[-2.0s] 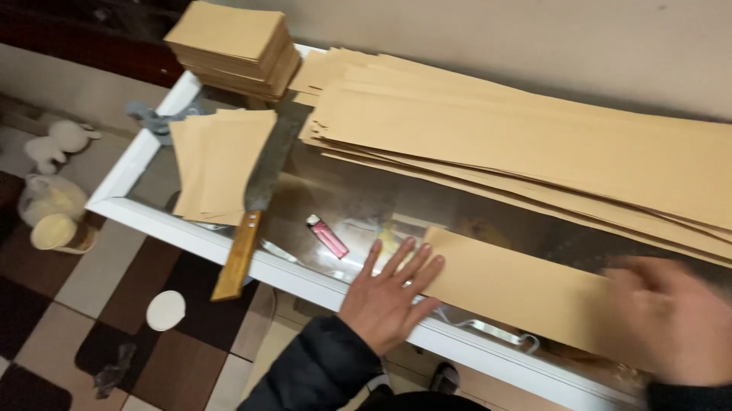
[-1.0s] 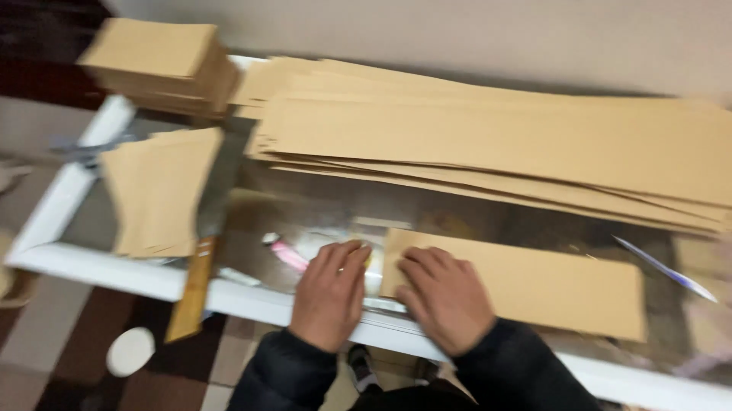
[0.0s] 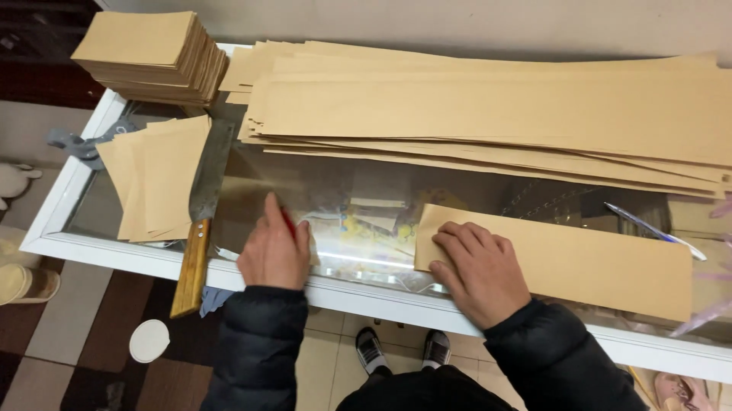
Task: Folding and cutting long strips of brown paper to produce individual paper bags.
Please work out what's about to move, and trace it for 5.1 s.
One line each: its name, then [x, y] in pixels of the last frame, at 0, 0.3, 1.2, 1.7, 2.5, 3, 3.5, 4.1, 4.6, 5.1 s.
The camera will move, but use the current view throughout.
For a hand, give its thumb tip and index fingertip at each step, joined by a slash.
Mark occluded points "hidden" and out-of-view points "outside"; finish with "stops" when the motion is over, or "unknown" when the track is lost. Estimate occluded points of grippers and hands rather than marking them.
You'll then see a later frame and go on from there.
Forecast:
red lighter: [288, 225] [348, 216] [415, 192] [416, 224] [416, 204] [415, 260] [371, 252] stops
loose stack of small brown paper sheets: [156, 179] [156, 179] [156, 179] [156, 179] [156, 179] [156, 179] [156, 179] [178, 169] [85, 122] [256, 149]
folded brown paper strip: [551, 264] [550, 262] [554, 262] [553, 263] [552, 262] [555, 264] [515, 247] [542, 251] [529, 259] [526, 245]
left hand: [306, 228]/[271, 198] [356, 226]/[348, 212] [420, 207]/[416, 192] [420, 237]/[420, 222] [419, 218]/[413, 211] [411, 271]/[415, 261] [166, 175]/[150, 167] [162, 176]/[151, 174] [51, 132]/[32, 130] [225, 145]/[211, 131]
right hand: [432, 264]/[434, 240] [428, 265]/[430, 239] [428, 267]/[426, 240] [430, 271]/[428, 242] [429, 273]/[426, 240] [429, 277]/[431, 241] [474, 243]/[485, 199] [481, 255]/[497, 208] [493, 243]/[506, 204] [519, 216]/[526, 211]

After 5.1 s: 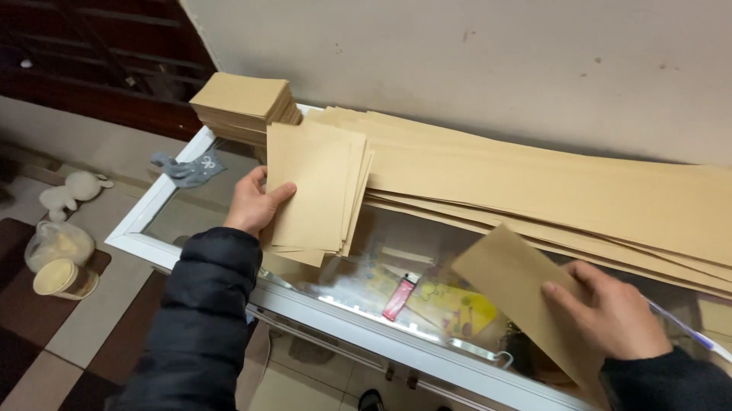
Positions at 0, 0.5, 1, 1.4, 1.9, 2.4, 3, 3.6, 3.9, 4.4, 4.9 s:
large knife with wooden handle: [274, 263] [274, 263] [274, 263] [274, 263] [274, 263] [257, 242] [373, 240] [555, 349] [559, 347] [546, 339] [542, 341]
loose stack of small brown paper sheets: [317, 192] [327, 234] [331, 244] [326, 255] stops
folded brown paper strip: [555, 320] [629, 310] [624, 333] [604, 384] [582, 386] [588, 366] [650, 377] outside outside outside outside
left hand: [293, 185]/[283, 172] [302, 226]/[293, 215] [309, 233]/[292, 217] [512, 306]/[508, 308] [383, 278]/[376, 263] [256, 262]/[242, 243] [384, 275]/[357, 245] [534, 372]/[523, 333] [537, 368]/[527, 332] [526, 363]/[514, 323] [521, 364]/[510, 325]
right hand: [549, 289]/[557, 286] [647, 264]/[638, 255] [635, 288]/[612, 281] [601, 346]/[582, 338] [576, 350]/[558, 357] [588, 331]/[571, 335] [660, 336]/[636, 347] outside outside outside outside

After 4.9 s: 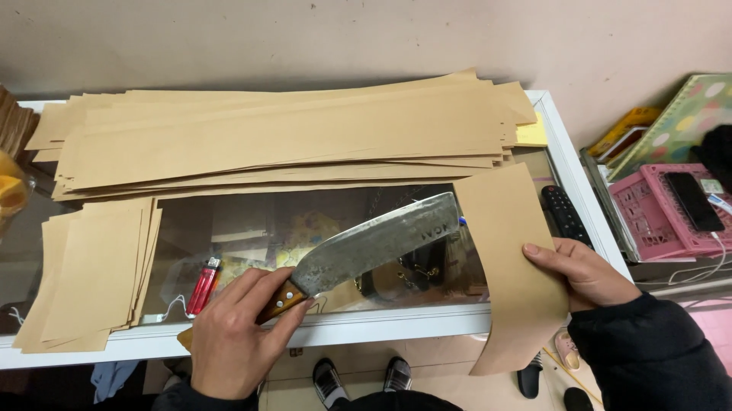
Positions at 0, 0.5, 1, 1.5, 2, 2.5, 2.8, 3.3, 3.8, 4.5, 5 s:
large knife with wooden handle: [317, 275] [331, 279] [363, 274] [360, 283] [352, 285] [353, 275] [335, 278] [349, 268] [351, 268] [318, 274] [348, 265]
folded brown paper strip: [512, 271] [494, 273] [460, 293] [467, 292] [476, 287] [471, 287] [482, 280] [459, 292] [462, 287] [473, 288] [458, 295]
left hand: [307, 303]/[291, 272] [323, 305]/[309, 273] [361, 296]/[346, 269] [354, 306]/[340, 276] [347, 310]/[330, 282] [342, 299]/[328, 269] [328, 306]/[311, 272] [341, 296]/[324, 265] [344, 295]/[329, 266] [312, 303]/[293, 268] [343, 292]/[326, 258]
right hand: [527, 248]/[516, 269] [506, 259]/[493, 272] [467, 284]/[452, 291] [476, 287]/[466, 297] [486, 277]/[474, 287] [484, 279]/[470, 289] [492, 270]/[481, 283] [461, 274]/[453, 288] [463, 271]/[451, 279] [473, 271]/[461, 281] [460, 282]/[448, 292]

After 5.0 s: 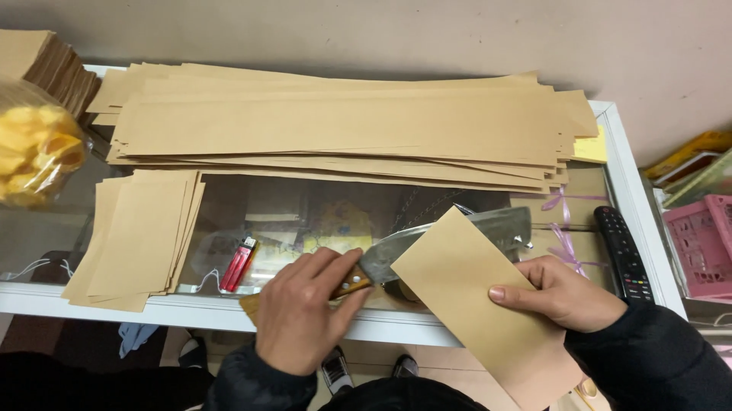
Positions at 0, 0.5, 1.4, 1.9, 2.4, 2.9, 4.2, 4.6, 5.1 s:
large knife with wooden handle: [382, 263] [364, 266] [264, 218] [250, 216] [230, 209] [223, 217] stops
folded brown paper strip: [489, 308] [498, 308] [469, 268] [414, 245] [416, 231] [401, 230] [385, 257] stops
flat brown paper strip: hidden hidden hidden hidden hidden [512, 305] [422, 212] stops
left hand: [372, 289]/[359, 252] [348, 291]/[337, 259] [259, 251]/[237, 214] [240, 250]/[221, 215] [240, 234]/[220, 211] [312, 226]/[312, 231] [410, 292]/[409, 251] [396, 282]/[394, 244] [341, 272]/[344, 233]
right hand: [493, 295]/[478, 303] [496, 289]/[480, 298] [451, 237]/[442, 230] [424, 209]/[406, 189] [427, 205]/[428, 201] [467, 232]/[463, 217] [440, 242]/[432, 258] [436, 254]/[449, 267] [437, 256]/[452, 270]

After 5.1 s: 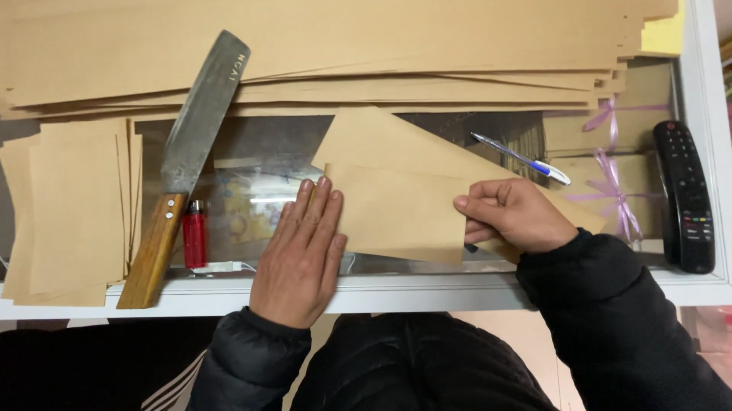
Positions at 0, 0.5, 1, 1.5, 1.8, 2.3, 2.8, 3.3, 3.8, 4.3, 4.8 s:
red lighter: [194, 235] [194, 235] [194, 235] [194, 235] [194, 235] [194, 235] [194, 235] [194, 235] [194, 235] [238, 212] [276, 211]
folded brown paper strip: [398, 213] [395, 214] [395, 214] [394, 216] [395, 216] [394, 217] [397, 215] [408, 215] stops
left hand: [341, 240]/[339, 192] [343, 239]/[340, 192] [343, 238]/[343, 192] [344, 238]/[343, 194] [344, 238]/[343, 195] [343, 239]/[342, 196] [349, 239]/[345, 194] [366, 237]/[358, 187] [347, 237]/[341, 190] [267, 250]/[271, 248] [364, 253]/[370, 206]
right hand: [455, 201]/[474, 217] [457, 200]/[470, 217] [457, 201]/[472, 219] [456, 202]/[471, 208] [454, 202]/[468, 209] [455, 202]/[467, 208] [460, 198]/[474, 204] [448, 177]/[446, 161] [366, 230]/[366, 206] [364, 236]/[363, 203] [374, 229]/[369, 209]

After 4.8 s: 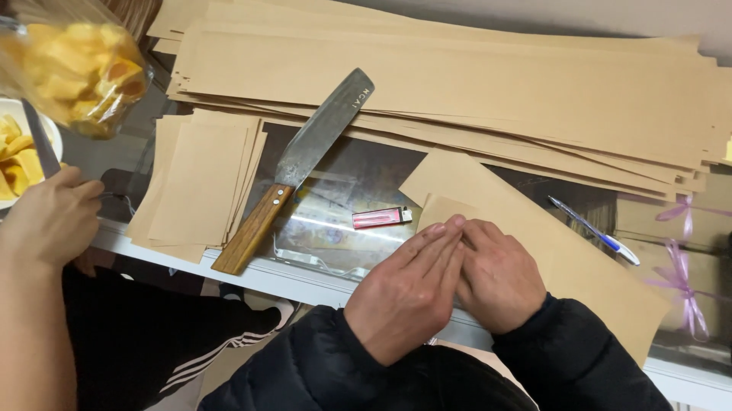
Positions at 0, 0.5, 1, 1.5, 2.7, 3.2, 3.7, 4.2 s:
red lighter: [381, 217] [405, 215] [390, 208] [433, 203] [418, 266] [373, 253] [383, 267] [383, 267]
left hand: [452, 271]/[462, 233] [400, 231]/[408, 211] [380, 229]/[383, 210] [422, 220]/[423, 206] [405, 266]/[407, 257] [360, 249]/[352, 206] [390, 247]/[383, 205] [447, 233]/[452, 224]
right hand: [445, 258]/[442, 239] [435, 265]/[435, 238] [434, 265]/[433, 237] [431, 266]/[430, 235] [433, 265]/[433, 236] [481, 250]/[495, 203] [497, 237]/[505, 224] [503, 269]/[510, 267]

